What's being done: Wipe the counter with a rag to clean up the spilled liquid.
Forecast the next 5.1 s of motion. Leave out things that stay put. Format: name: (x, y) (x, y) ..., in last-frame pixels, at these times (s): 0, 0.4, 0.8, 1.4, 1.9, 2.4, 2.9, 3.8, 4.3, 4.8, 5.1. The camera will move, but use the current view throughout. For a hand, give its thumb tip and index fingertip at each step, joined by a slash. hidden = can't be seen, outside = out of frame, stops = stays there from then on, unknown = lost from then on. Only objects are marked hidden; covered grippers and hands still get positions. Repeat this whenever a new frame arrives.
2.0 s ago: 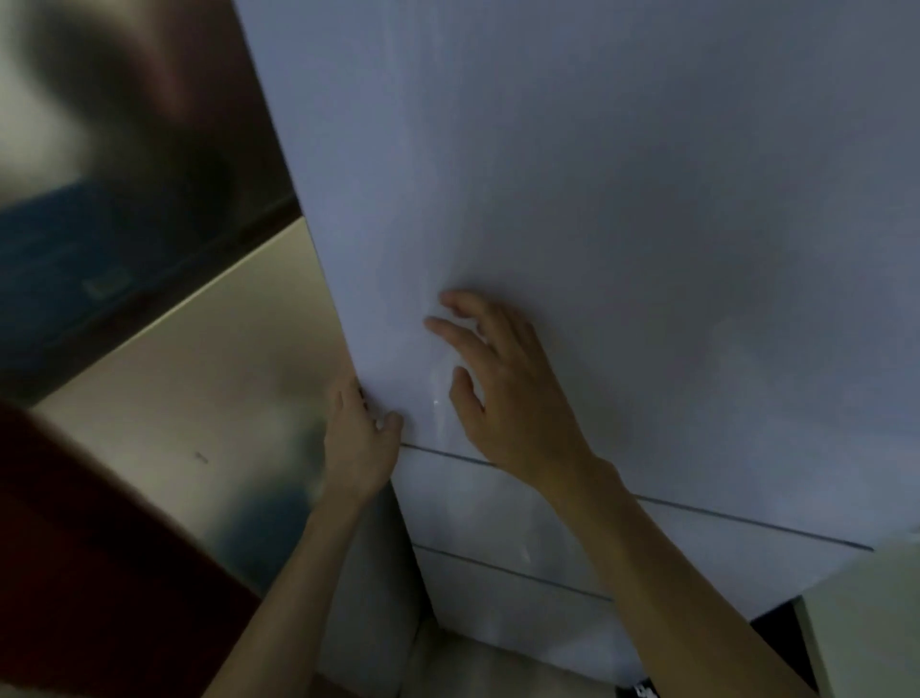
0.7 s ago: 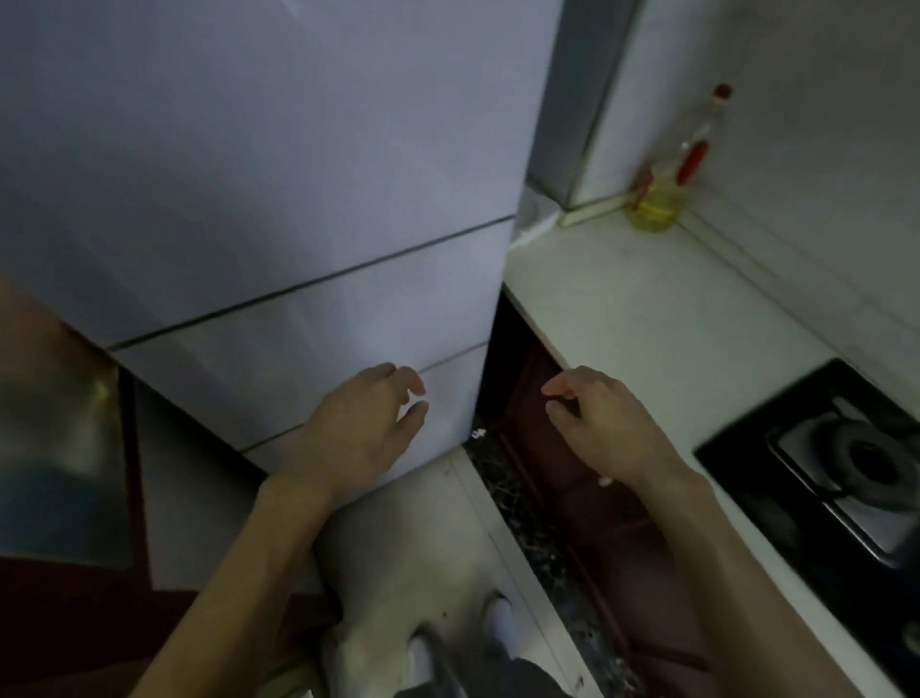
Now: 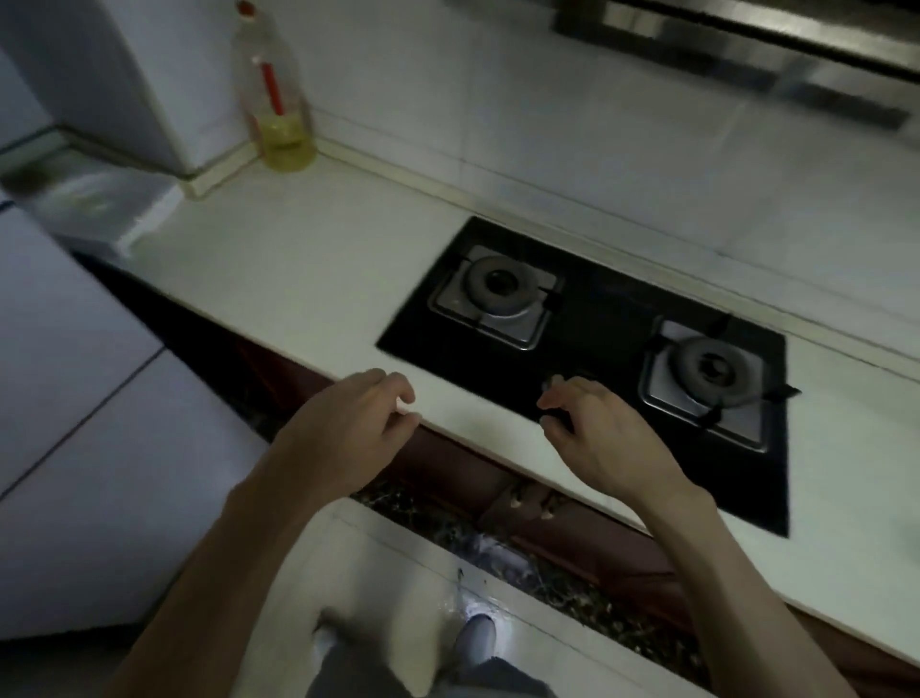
left hand: (420, 406)/(417, 393) (622, 435)/(617, 418) (789, 575)/(781, 548) outside outside outside outside outside outside outside outside
right hand: (545, 414)/(538, 401) (742, 507)/(732, 489) outside outside outside outside outside outside outside outside outside

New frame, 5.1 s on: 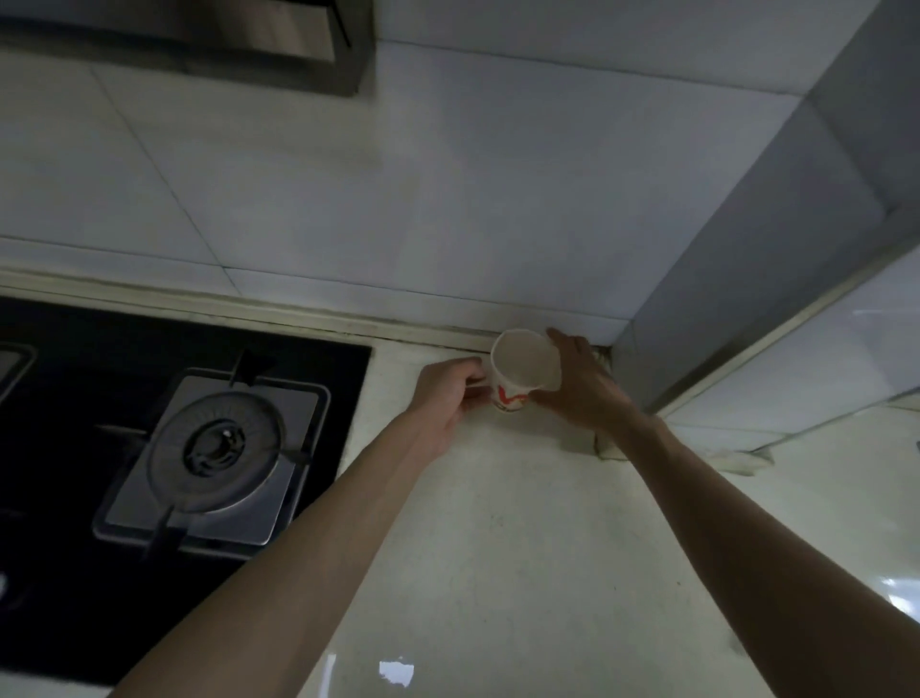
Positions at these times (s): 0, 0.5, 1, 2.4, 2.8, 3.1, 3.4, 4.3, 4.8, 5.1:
blue-grey rag: (801, 624) (801, 624) (801, 624) outside outside outside outside (888, 425) (897, 450) outside
left hand: (483, 376)/(493, 372) (591, 566)/(603, 577) outside outside outside outside outside (917, 619)/(873, 565) (901, 608)/(869, 571) (906, 614)/(875, 582)
right hand: (527, 399)/(551, 330) (726, 695)/(721, 654) outside/(802, 678) outside outside outside outside (902, 445)/(872, 421) (913, 476)/(876, 454) outside/(913, 522)

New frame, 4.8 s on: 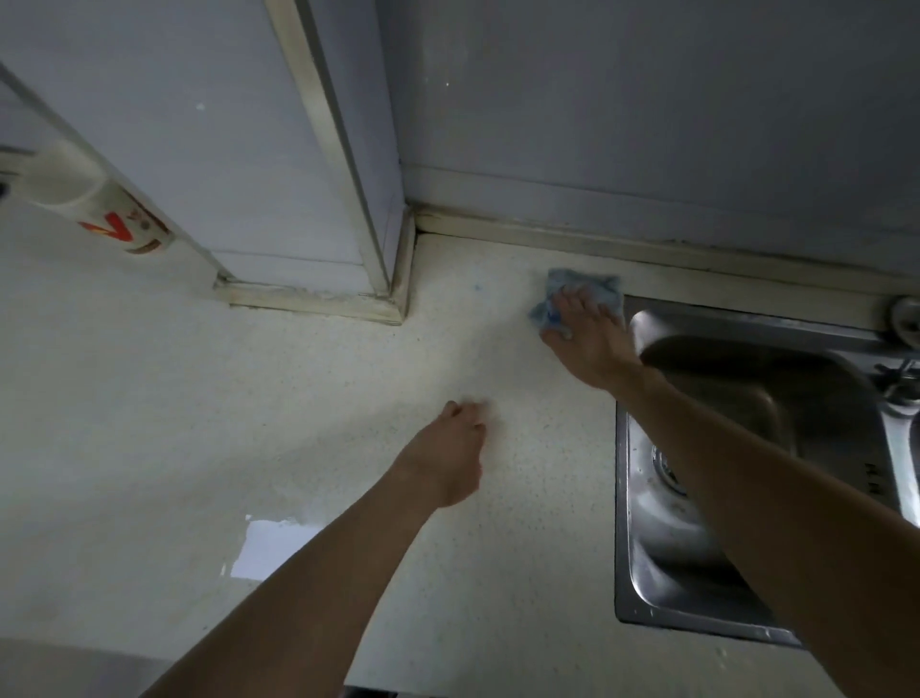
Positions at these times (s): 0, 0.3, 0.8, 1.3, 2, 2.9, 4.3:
blue-grey rag: (581, 301) (564, 387) (595, 272) (480, 256) (587, 280) (517, 311) (494, 374)
left hand: (474, 449)/(480, 418) (472, 454)/(478, 428) (475, 459)/(482, 409) (479, 458)/(483, 403) (469, 466)/(483, 410) (457, 469)/(485, 411) (386, 637)/(395, 584)
right hand: (548, 321)/(560, 306) (536, 419)/(546, 372) (553, 285)/(580, 265) (447, 288)/(464, 241) (576, 324)/(567, 271) (517, 357)/(501, 296) (460, 411)/(482, 345)

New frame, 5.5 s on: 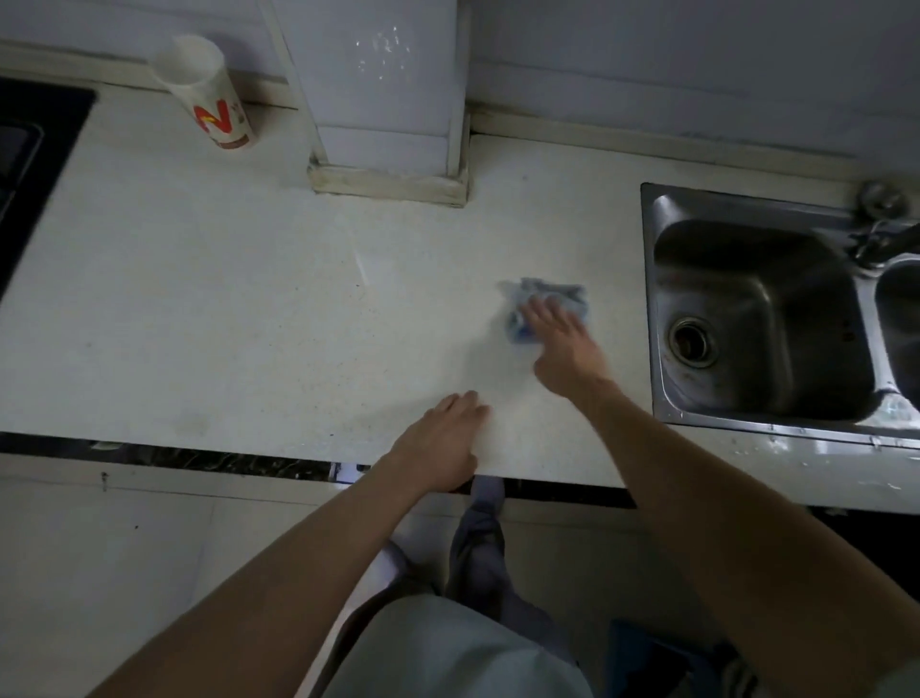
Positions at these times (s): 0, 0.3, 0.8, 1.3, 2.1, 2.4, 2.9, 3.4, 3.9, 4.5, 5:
blue-grey rag: (548, 311) (634, 366) (550, 405) (518, 451) (435, 302) (433, 218) (408, 276) (341, 440) (346, 311) (349, 209) (306, 299)
left hand: (461, 448)/(481, 404) (440, 480)/(454, 448) (430, 489)/(451, 444) (397, 492)/(407, 438) (365, 384)/(372, 338) (345, 359)/(348, 318) (294, 402)/(306, 364) (270, 473)/(286, 426) (257, 409)/(277, 387) (260, 343)/(276, 309) (216, 391)/(238, 361)
right hand: (553, 351)/(532, 296) (593, 401)/(613, 347) (560, 455)/(534, 393) (483, 495)/(507, 430) (428, 346)/(420, 285) (428, 253)/(417, 203) (405, 318)/(392, 260) (312, 488)/(322, 422) (338, 354)/(331, 292) (341, 249)/(332, 193) (302, 342)/(289, 281)

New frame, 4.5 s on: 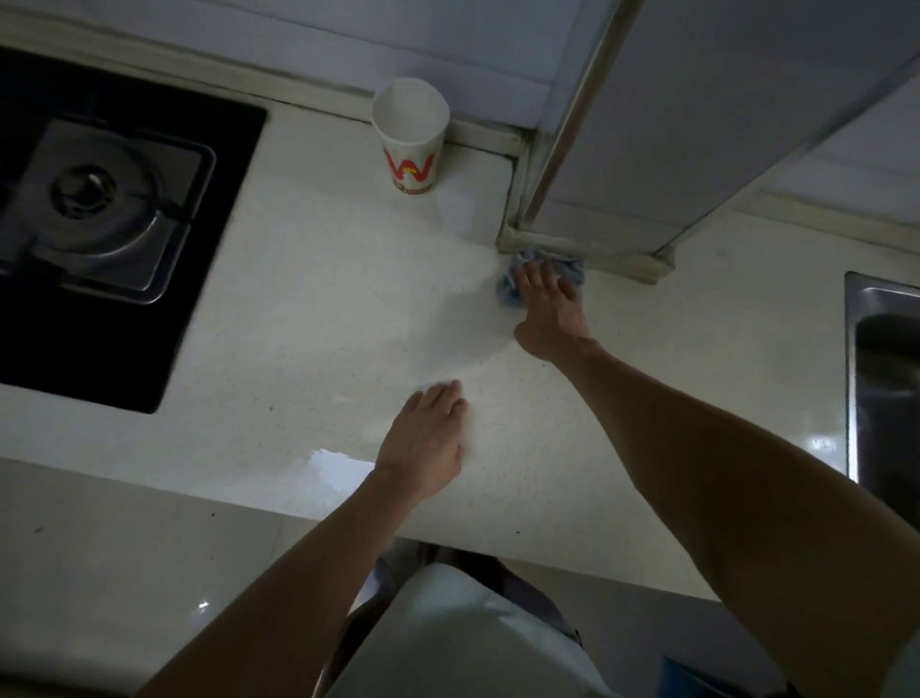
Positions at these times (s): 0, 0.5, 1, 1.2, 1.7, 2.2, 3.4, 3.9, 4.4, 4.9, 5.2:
blue-grey rag: (542, 279) (503, 385) (437, 522) (442, 491) (508, 270) (497, 278) (421, 352) (469, 192) (482, 167) (409, 290) (336, 433)
left hand: (456, 430)/(465, 388) (414, 482)/(429, 445) (385, 500)/(401, 452) (386, 481)/(402, 451) (388, 376)/(400, 333) (379, 372)/(400, 325) (350, 371)/(366, 337) (378, 340)/(384, 305) (376, 337)/(383, 304) (329, 397)/(347, 381) (261, 472)/(284, 448)
right hand: (527, 321)/(524, 258) (494, 430)/(486, 363) (409, 567)/(420, 496) (422, 537)/(426, 467) (486, 313)/(490, 251) (471, 321)/(481, 258) (385, 368)/(408, 333) (442, 203)/(455, 181) (459, 195)/(459, 145) (400, 330)/(391, 269) (323, 479)/(315, 408)

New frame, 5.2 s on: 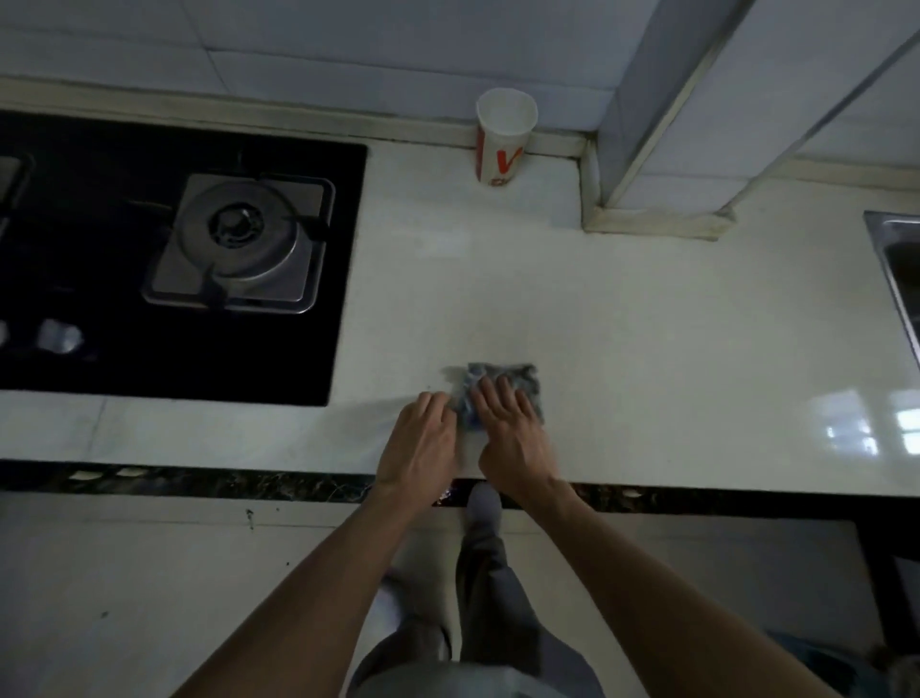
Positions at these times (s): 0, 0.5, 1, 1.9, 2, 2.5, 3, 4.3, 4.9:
blue-grey rag: (499, 394) (473, 452) (470, 272) (454, 223) (446, 255) (408, 436) (396, 432) (433, 155) (440, 164)
left hand: (450, 433)/(459, 412) (406, 489)/(414, 469) (394, 380)/(395, 347) (390, 325)/(401, 286) (382, 326)/(395, 295) (336, 444)/(357, 408) (329, 460)/(345, 437) (394, 348)/(386, 292) (388, 340)/(391, 290)
right hand: (493, 438)/(477, 375) (456, 504)/(455, 436) (462, 301)/(452, 255) (441, 259)/(437, 207) (436, 293)/(432, 239) (377, 483)/(394, 419) (368, 473)/(375, 410) (415, 163)/(418, 148) (427, 181)/(426, 153)

